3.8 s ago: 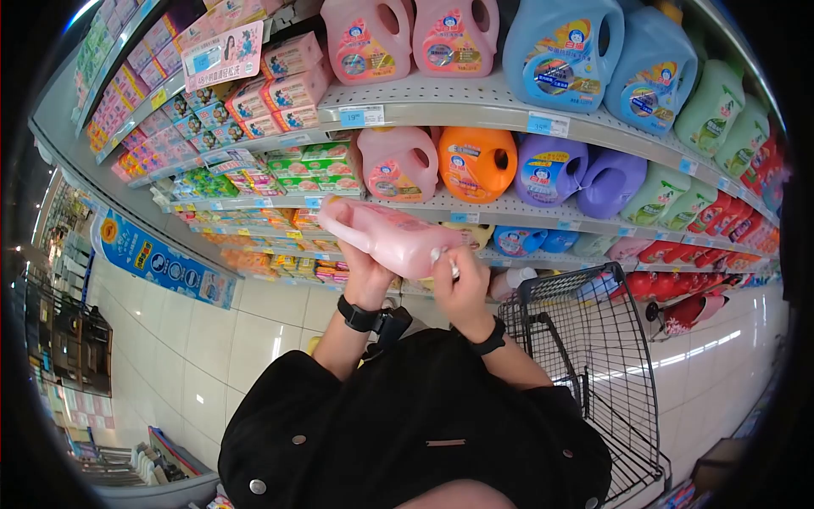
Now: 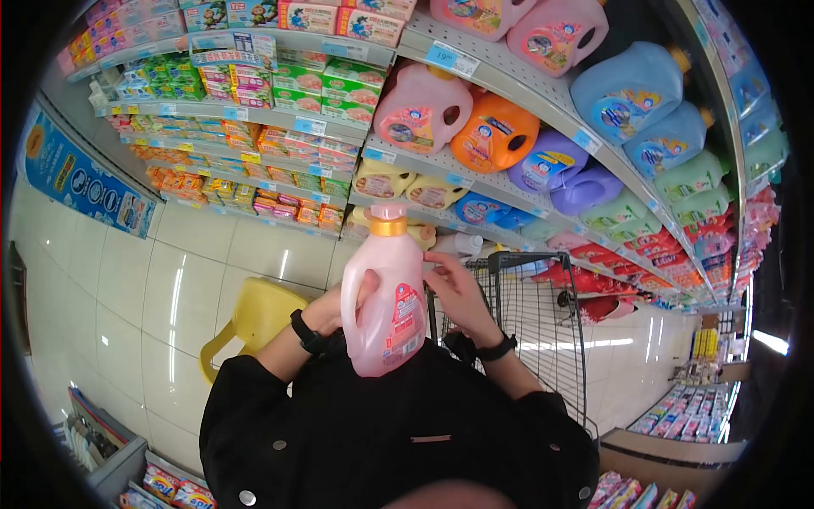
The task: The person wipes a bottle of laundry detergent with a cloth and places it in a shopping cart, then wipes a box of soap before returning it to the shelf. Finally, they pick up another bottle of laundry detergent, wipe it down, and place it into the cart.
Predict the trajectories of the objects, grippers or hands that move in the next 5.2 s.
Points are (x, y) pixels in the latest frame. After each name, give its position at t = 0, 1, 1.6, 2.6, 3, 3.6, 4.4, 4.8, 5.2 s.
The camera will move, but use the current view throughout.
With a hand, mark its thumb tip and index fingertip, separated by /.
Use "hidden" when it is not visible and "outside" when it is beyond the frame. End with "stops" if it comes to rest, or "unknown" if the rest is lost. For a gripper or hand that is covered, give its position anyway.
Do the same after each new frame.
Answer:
pink laundry detergent bottle: hidden (380, 262) (392, 266) (409, 272) (418, 277) (415, 283) (408, 282) (420, 294) (423, 293)
crumpled white cloth: hidden (319, 246) (363, 213) (390, 229) hidden hidden (335, 381) (277, 267) (295, 289)
right hand: (432, 274)/(421, 262) (393, 261)/(388, 276) (430, 253)/(424, 287) (439, 265)/(428, 300) (453, 268)/(446, 300) (451, 269)/(444, 298) (450, 277)/(442, 312) (457, 283)/(451, 314) unknown

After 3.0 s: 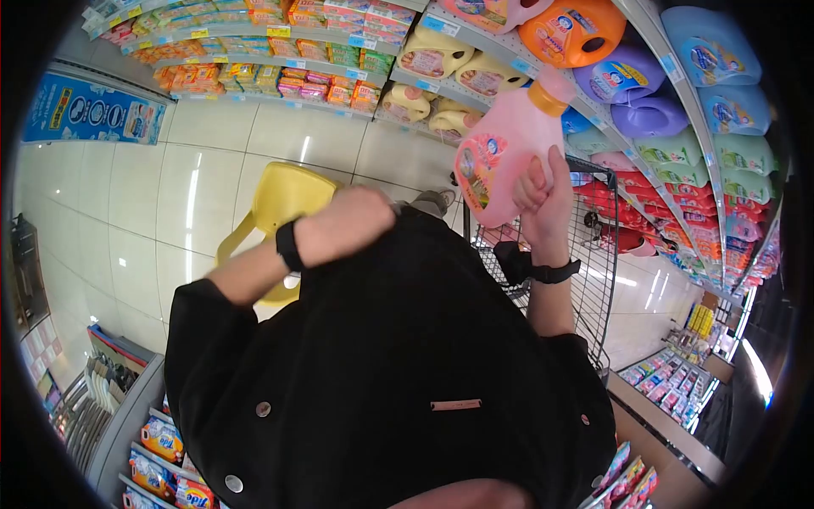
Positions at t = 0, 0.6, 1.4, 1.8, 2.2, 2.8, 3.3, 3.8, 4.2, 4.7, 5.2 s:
pink laundry detergent bottle: (511, 153) (505, 160) (506, 156) (509, 174) (511, 173) (513, 171) (507, 168) (494, 167) (495, 167) (491, 172) (504, 171)
crumpled white cloth: hidden hidden (401, 278) (329, 127) (350, 156) (378, 193) (399, 222) (383, 170) (290, 63) (397, 217) (371, 95)
left hand: (373, 227)/(386, 226) (344, 185)/(350, 183) (418, 302)/(417, 280) (365, 135)/(363, 130) (355, 107)/(354, 106) (357, 99)/(357, 100) (408, 233)/(412, 229) (398, 207)/(408, 187) (322, 64)/(318, 63) (399, 218)/(406, 214) (381, 104)/(381, 87)
right hand: (554, 149)/(542, 186) (550, 150)/(539, 183) (558, 157)/(543, 198) (555, 169)/(543, 204) unknown

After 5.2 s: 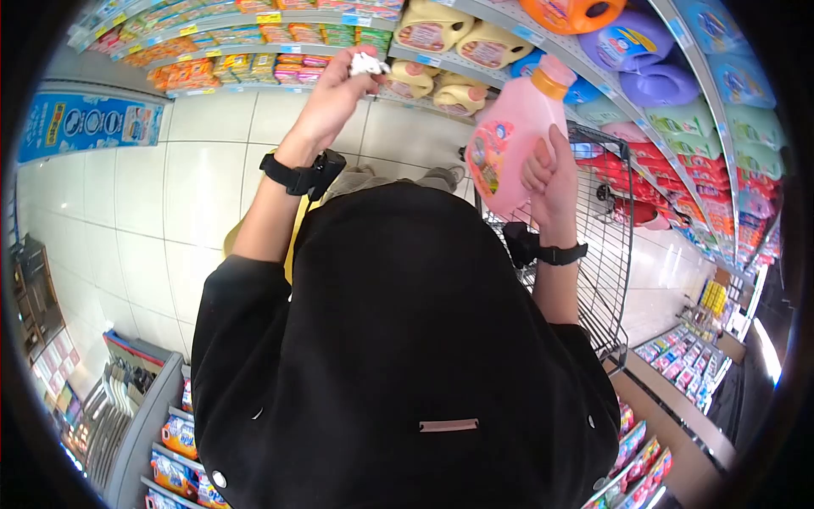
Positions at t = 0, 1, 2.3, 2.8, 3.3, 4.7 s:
pink laundry detergent bottle: (518, 137) (511, 130) (521, 122) (500, 134) (631, 158) (544, 210)
crumpled white cloth: (368, 65) (465, 93) hidden (489, 136) (490, 166) (554, 144)
left hand: (379, 73)/(378, 55) (476, 91)/(465, 83) (502, 117)/(494, 129) (506, 134)/(502, 136) (502, 163)/(485, 165) (560, 147)/(552, 143)
right hand: (557, 127)/(548, 161) (534, 110)/(516, 148) (531, 110)/(496, 137) (516, 113)/(484, 131) (631, 156)/(615, 153) (557, 200)/(551, 203)

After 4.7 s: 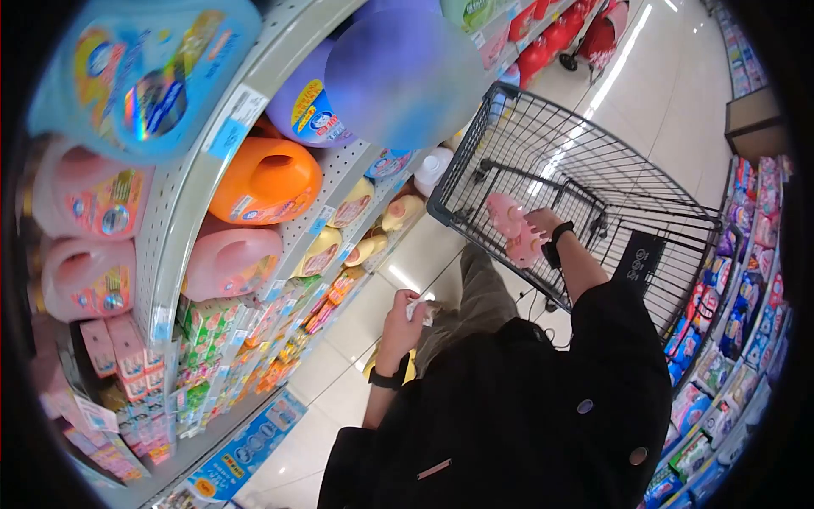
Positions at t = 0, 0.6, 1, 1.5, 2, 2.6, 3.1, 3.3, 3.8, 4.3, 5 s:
pink laundry detergent bottle: (524, 244) (507, 270) (507, 270) (507, 270) (507, 270) (507, 270) (507, 270) (507, 270) hidden hidden hidden
crumpled white cloth: (417, 307) (352, 402) (342, 432) (332, 435) (262, 435) (270, 438) (287, 445) (290, 445) (338, 381) (291, 399) (306, 397)
pink laundry detergent bottle: (86, 277) (86, 277) (86, 277) (87, 278) (90, 277) (89, 270) (102, 345) (145, 394) (375, 378) (347, 404) (330, 408)
left hand: (422, 303)/(417, 302) (360, 399)/(361, 400) (339, 426)/(349, 427) (329, 433)/(336, 428) (255, 440)/(250, 430) (276, 445)/(261, 429) (290, 445)/(284, 441) (296, 444)/(290, 441) (336, 383)/(343, 375) (310, 414)/(295, 395) (306, 401)/(303, 383)
right hand: (524, 220)/(526, 221) (354, 257)/(356, 244) (89, 341)/(65, 300) (81, 316)/(83, 292) (87, 312)/(93, 293) (88, 299)/(95, 287) (90, 382)/(103, 380) (135, 435)/(151, 438) (348, 396)/(366, 405) (336, 423)/(354, 430) (314, 429)/(332, 433)

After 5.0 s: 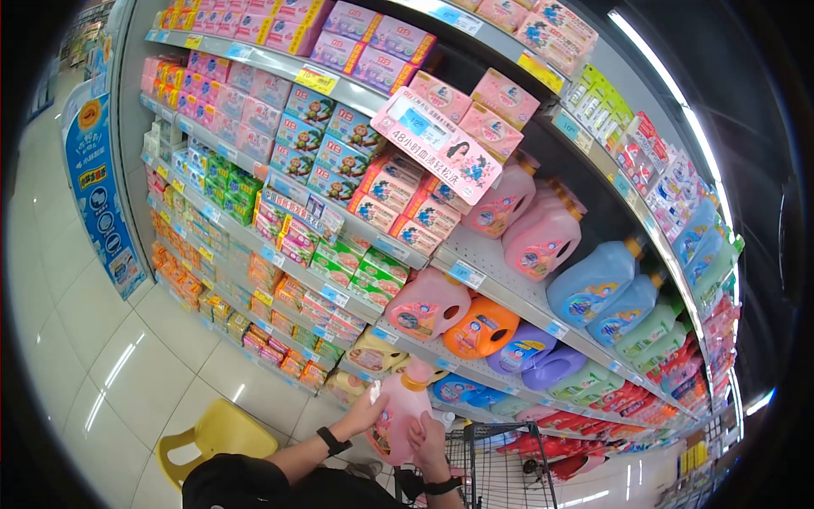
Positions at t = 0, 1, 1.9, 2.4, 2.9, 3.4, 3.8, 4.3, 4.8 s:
crumpled white cloth: (375, 391) hidden hidden hidden (344, 385) (351, 385) hidden hidden hidden
pink laundry detergent bottle: (399, 416) (309, 382) (376, 408) (389, 426) (376, 436) (374, 437) (391, 418) (386, 417) (390, 405)
left hand: (388, 393)/(391, 386) (273, 370)/(308, 357) (339, 383)/(366, 380) (354, 387)/(372, 395) (340, 384)/(361, 386) (342, 379)/(362, 378) (349, 378)/(368, 380) (345, 388)/(362, 386) (359, 402)/(377, 403)

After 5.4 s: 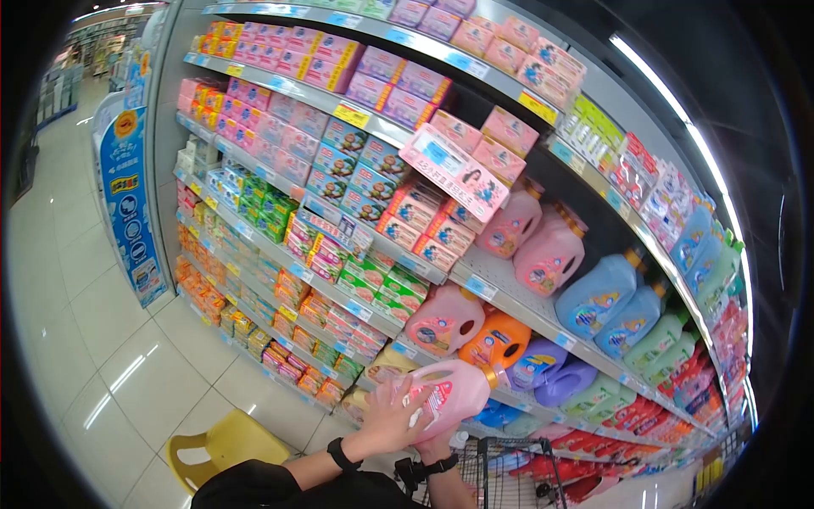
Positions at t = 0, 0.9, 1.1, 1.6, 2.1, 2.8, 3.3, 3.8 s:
crumpled white cloth: (415, 410) (404, 409) (402, 409) (410, 412) (413, 423) (437, 450) (468, 444) (494, 438)
pink laundry detergent bottle: (441, 400) (433, 411) (427, 419) (425, 423) (446, 429) (460, 439) (471, 437) (540, 466)
right hand: (465, 404)/(436, 381) (455, 402)/(429, 388) (448, 402)/(423, 390) (441, 403)/(419, 392) (459, 406)/(438, 396) (470, 428)/(454, 417) (483, 448)/(492, 430) (549, 459)/(538, 464)

